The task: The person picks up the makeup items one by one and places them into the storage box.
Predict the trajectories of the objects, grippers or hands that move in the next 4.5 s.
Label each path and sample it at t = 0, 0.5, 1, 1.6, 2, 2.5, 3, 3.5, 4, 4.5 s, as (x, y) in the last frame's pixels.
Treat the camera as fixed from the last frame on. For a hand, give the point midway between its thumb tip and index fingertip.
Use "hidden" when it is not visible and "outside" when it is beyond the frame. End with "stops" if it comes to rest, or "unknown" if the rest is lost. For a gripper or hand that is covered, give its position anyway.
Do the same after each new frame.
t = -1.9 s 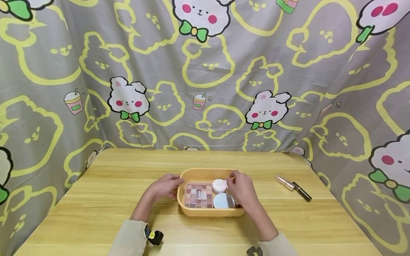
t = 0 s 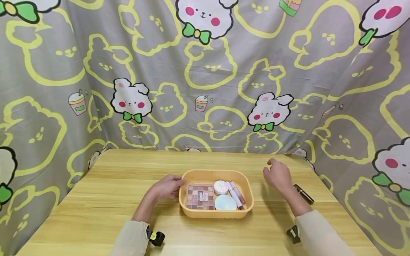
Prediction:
right hand: (270, 166) (283, 169) (286, 178) (283, 179) (283, 181) (284, 183) (286, 185) stops

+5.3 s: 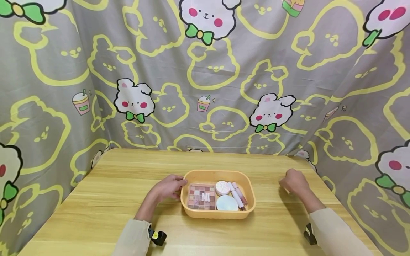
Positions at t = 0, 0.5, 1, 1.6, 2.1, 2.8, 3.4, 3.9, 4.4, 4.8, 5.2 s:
rose-gold lip gloss tube: (286, 188) (281, 184) (274, 180) (265, 176) (257, 174) (244, 177) (232, 183) (226, 190) (222, 193) (220, 196) (220, 197)
right hand: (289, 186) (284, 183) (275, 179) (262, 174) (254, 172) (242, 175) (230, 184) (223, 190) (219, 193) (217, 197) (217, 197)

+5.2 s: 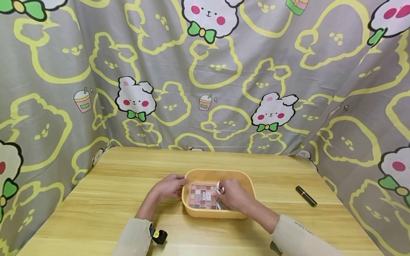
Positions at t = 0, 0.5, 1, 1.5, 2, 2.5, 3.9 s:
right hand: (218, 196) (217, 194) (217, 195) (217, 195) (217, 195) (217, 193) (229, 181)

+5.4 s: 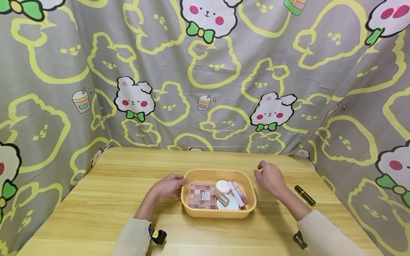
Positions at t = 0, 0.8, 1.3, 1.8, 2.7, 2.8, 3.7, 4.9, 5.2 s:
right hand: (259, 170) (281, 175) (291, 177) (300, 180) (305, 189) (305, 190) (304, 194) (304, 195) unknown

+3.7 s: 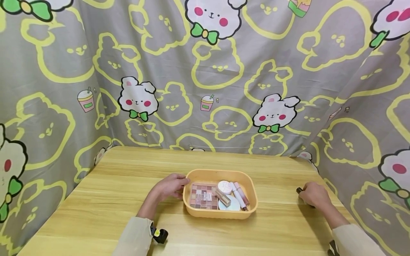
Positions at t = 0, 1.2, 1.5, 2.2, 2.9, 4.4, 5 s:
black makeup tube with gold band: (307, 198) (307, 197) (307, 197) (307, 197) (305, 194) (286, 185) (277, 181)

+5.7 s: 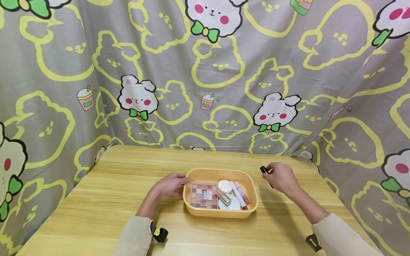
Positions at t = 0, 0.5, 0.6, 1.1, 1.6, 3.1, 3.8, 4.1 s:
black makeup tube with gold band: (268, 177) (260, 176) (257, 176) (248, 178) (240, 182) (221, 191) (215, 196) (215, 197)
right hand: (266, 175) (257, 174) (254, 174) (244, 177) (236, 182) (218, 193) (213, 199) (213, 200)

